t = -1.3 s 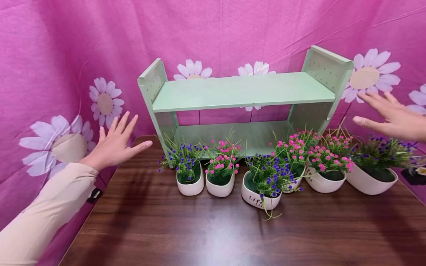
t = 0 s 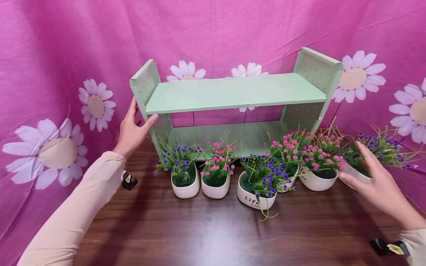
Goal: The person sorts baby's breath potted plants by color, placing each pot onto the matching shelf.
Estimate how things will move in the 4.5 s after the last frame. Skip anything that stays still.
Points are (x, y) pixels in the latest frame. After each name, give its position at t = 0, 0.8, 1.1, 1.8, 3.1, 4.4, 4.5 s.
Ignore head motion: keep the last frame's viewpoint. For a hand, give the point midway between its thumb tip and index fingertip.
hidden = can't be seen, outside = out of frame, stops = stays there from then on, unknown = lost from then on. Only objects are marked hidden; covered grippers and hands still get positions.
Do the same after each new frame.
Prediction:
white pot with pink flowers: (319, 166) (319, 166) (320, 166) (321, 166) (354, 146) (303, 78) (296, 75)
left hand: (147, 103) (156, 103) stops
right hand: (357, 158) (341, 175) (333, 175) (330, 174) (370, 157) (314, 90) (307, 85)

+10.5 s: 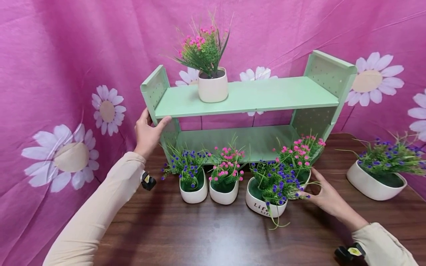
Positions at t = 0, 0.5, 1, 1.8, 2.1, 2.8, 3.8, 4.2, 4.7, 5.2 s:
white pot with pink flowers: (299, 168) (299, 168) (299, 169) (309, 174) (315, 172) (328, 164) (332, 137) (328, 119) (310, 90) (279, 81)
right hand: (312, 181) (309, 180) (308, 179) (324, 180) (330, 177) (342, 172) (344, 146) (341, 129) (319, 99) (294, 83)

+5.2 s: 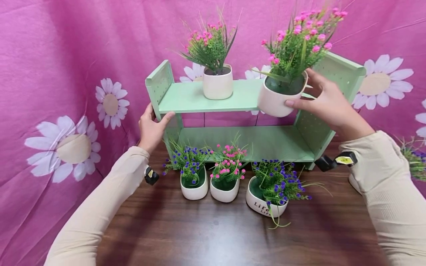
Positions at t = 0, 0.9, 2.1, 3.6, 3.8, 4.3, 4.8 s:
white pot with pink flowers: (286, 80) (265, 72) (263, 67) (257, 63) stops
right hand: (302, 82) (281, 75) (279, 71) (269, 74) (270, 74) (278, 78) (282, 97)

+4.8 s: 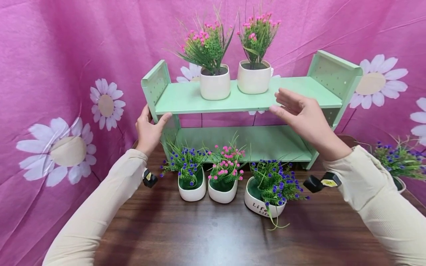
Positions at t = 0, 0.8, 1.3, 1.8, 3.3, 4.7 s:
white pot with pink flowers: (224, 178) (224, 178) (224, 178) (224, 178) (223, 179) (236, 162)
right hand: (280, 97) (255, 164) (236, 194) (235, 192) (228, 184) (242, 174)

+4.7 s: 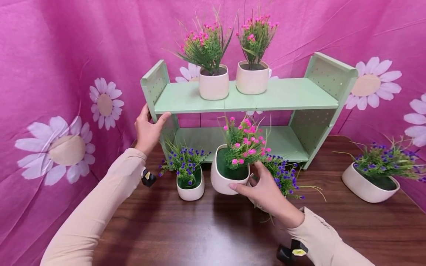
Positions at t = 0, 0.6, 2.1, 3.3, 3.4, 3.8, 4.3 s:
white pot with pink flowers: (234, 161) (269, 130) (314, 61) (297, 66) stops
right hand: (241, 173) (276, 142) (320, 66) (311, 68) stops

